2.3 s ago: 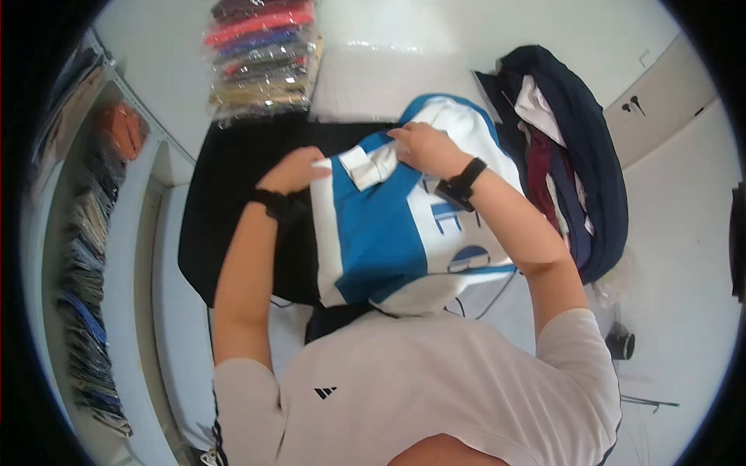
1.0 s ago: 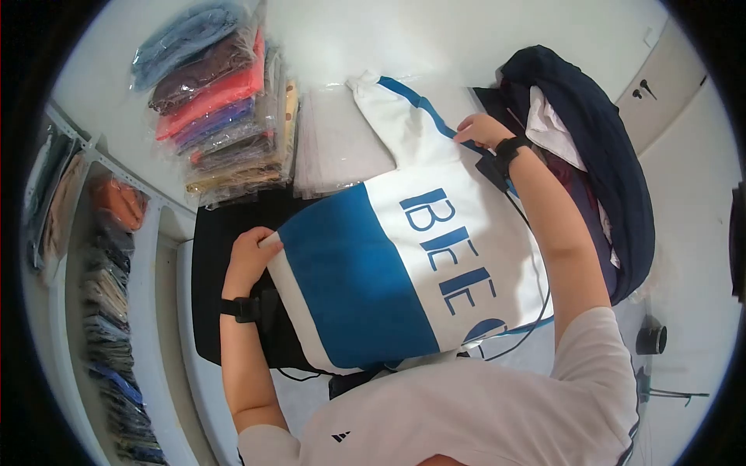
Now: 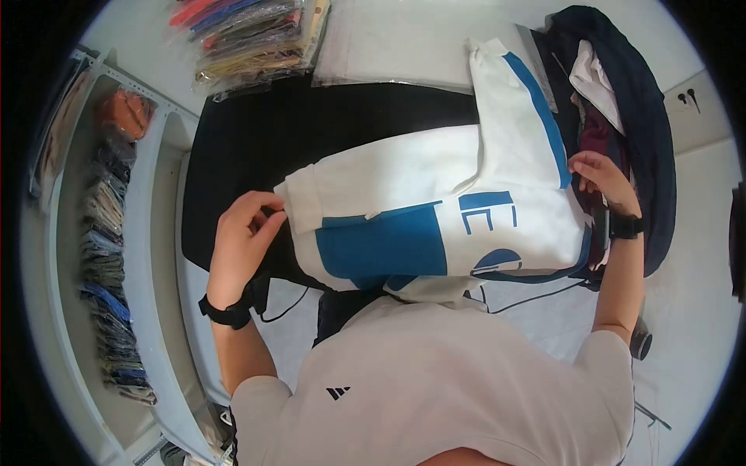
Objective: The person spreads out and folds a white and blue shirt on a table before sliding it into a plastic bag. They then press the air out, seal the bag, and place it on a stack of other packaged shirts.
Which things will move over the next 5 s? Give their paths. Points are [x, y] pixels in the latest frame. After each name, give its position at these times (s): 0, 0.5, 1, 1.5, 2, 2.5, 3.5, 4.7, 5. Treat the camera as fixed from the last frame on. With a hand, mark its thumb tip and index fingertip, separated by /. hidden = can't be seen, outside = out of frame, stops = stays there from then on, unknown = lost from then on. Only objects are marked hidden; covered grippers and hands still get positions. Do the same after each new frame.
white and blue sweatshirt: [441, 207] [436, 202] [414, 214] [396, 224] [402, 212] [347, 215] [338, 180] [451, 152] [461, 167]
left hand: [282, 222]/[282, 205] [270, 210]/[271, 178] [263, 179]/[273, 183] [322, 289]/[321, 286] [345, 291]/[346, 281] [286, 302]/[286, 286] [207, 229]/[205, 214] [415, 139]/[430, 109] [381, 186]/[398, 141]
right hand: [574, 164]/[569, 162] [544, 150]/[543, 138] [361, 209]/[342, 175] [353, 111]/[349, 105] [321, 104]/[325, 105] [317, 20]/[319, 20] [504, 28]/[496, 33] [542, 21]/[539, 13] [590, 205]/[587, 217]

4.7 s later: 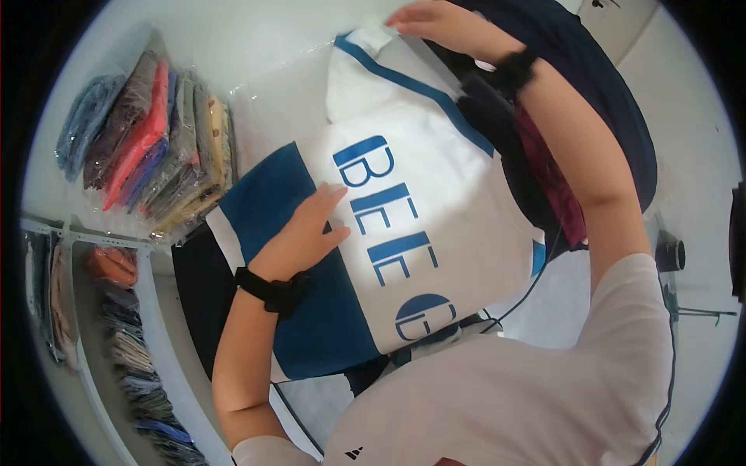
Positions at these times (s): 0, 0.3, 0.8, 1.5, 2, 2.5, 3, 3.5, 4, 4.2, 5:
white and blue sweatshirt: [373, 233] [386, 247] [375, 269] [384, 300] [389, 283] [389, 329] [354, 274] [356, 249] [394, 238] stops
left hand: [340, 231]/[342, 193] [320, 302]/[315, 256] [263, 380]/[265, 373] [282, 395]/[283, 381] [287, 391]/[292, 380] [266, 408]/[277, 417] [231, 347]/[250, 336] [244, 340]/[241, 328] [259, 314]/[247, 291] [262, 311]/[256, 301] [255, 309]/[253, 314]
right hand: [401, 32]/[397, 22] [545, 204]/[549, 214] [490, 304]/[485, 279] [534, 339]/[508, 316] [498, 366]/[486, 347] [561, 379]/[547, 357] [533, 230]/[508, 239] [523, 250]/[512, 229] [544, 247]/[541, 235] [526, 238]/[528, 230] [549, 228]/[537, 232]

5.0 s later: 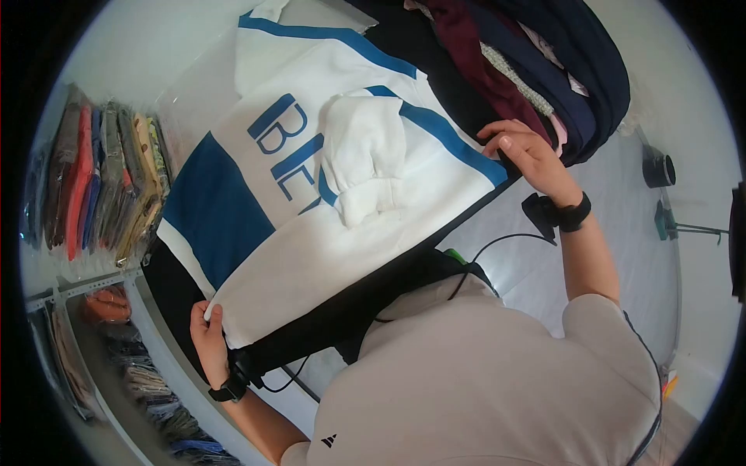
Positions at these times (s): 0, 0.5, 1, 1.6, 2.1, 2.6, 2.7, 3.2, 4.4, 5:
white and blue sweatshirt: [326, 192] [327, 193] [328, 189] [349, 170] [345, 171] [344, 178] [342, 179] [322, 185] [286, 209] [284, 210]
left hand: [215, 305]/[216, 310] [211, 318]/[216, 313] [176, 313]/[168, 295] [335, 161]/[327, 149] [211, 164]/[205, 156] [192, 194]/[186, 178] [181, 205]/[176, 193] [219, 308]/[215, 305] [221, 321]/[217, 312] [197, 340]/[183, 324]
right hand: [500, 143]/[489, 151] [493, 170]/[499, 166] [504, 172]/[501, 154] [522, 169]/[504, 159] [503, 172]/[504, 162] [501, 161]/[502, 159] [503, 156]/[503, 158] [490, 153]/[492, 147] [356, 139]/[354, 118] [472, 134]/[463, 123]

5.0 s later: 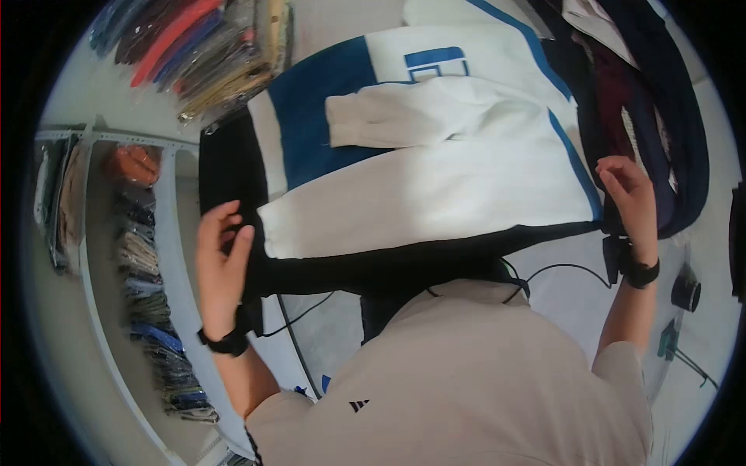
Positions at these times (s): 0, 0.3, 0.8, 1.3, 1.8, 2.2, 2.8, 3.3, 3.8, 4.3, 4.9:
white and blue sweatshirt: [420, 146] [457, 145] [453, 149] [440, 149] [417, 143] [404, 144] [418, 143] stops
left hand: [247, 230]/[239, 204] [333, 125]/[335, 98] [327, 83]/[321, 83] [250, 246]/[260, 211] [289, 251]/[297, 229] [229, 232]/[234, 217] [273, 248]/[279, 237] [270, 246]/[280, 235] [333, 252]/[338, 234] [351, 262]/[354, 235] [262, 143]/[266, 89]
right hand: [602, 174]/[599, 162] [605, 188]/[598, 183] [600, 212]/[606, 194] [600, 216]/[600, 189] [598, 214]/[596, 189] [596, 214]/[596, 191] [596, 214]/[597, 193] [596, 216]/[602, 208] [559, 244]/[554, 227] [542, 243]/[546, 230] [522, 82]/[531, 71]

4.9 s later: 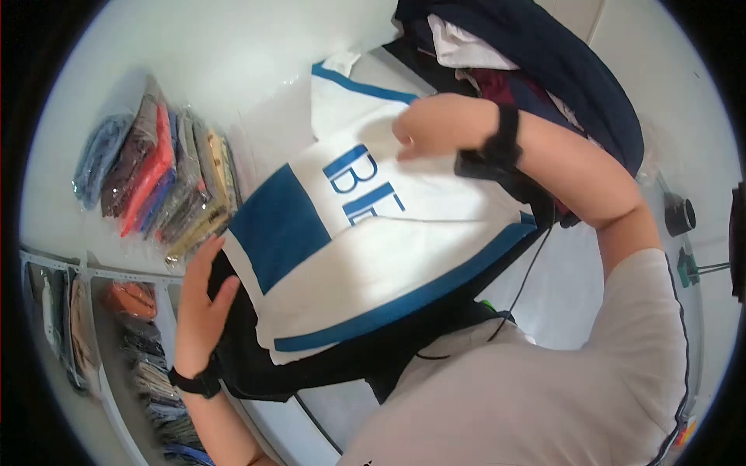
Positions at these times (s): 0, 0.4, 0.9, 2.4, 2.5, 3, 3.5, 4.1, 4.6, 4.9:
white and blue sweatshirt: [367, 233] [361, 227] [364, 225] [395, 240] [395, 236] [394, 242] [393, 247] [390, 249] [379, 250] [381, 251]
left hand: [233, 280]/[223, 240] [250, 208]/[249, 184] [254, 219]/[253, 200] [346, 250]/[351, 231] [351, 273]/[356, 255] [381, 372]/[377, 370] [347, 407]/[338, 398] [256, 294]/[254, 290] [241, 285]/[243, 281] [247, 295]/[246, 290]
right hand: [406, 157]/[413, 141] [344, 89]/[359, 81] [366, 86]/[368, 76] [475, 141]/[462, 131] [472, 135]/[457, 124] [467, 127]/[462, 125] [471, 143]/[450, 133] [461, 138]/[454, 139] [454, 132]/[456, 135] [454, 132]/[459, 135]

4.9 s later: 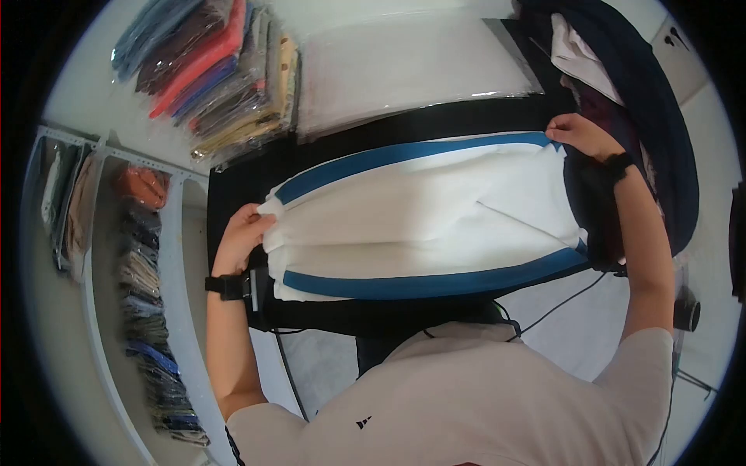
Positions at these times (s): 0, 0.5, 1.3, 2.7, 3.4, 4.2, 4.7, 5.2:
white and blue sweatshirt: [422, 218] [431, 216] [405, 220] [421, 225] [475, 220] [473, 217] [407, 260] [482, 240]
left hand: [271, 216]/[271, 211] [266, 211]/[265, 203] [253, 225]/[265, 227] [274, 228]/[288, 219] [415, 235]/[418, 210] [379, 217]/[386, 212] [304, 278]/[314, 255] [465, 248]/[469, 212]
right hand: [547, 135]/[550, 141] [546, 133]/[550, 140] [360, 275]/[346, 218] [364, 281]/[355, 231] [452, 204]/[429, 187] [412, 312]/[411, 261] [389, 334]/[366, 293] [489, 277]/[462, 249]

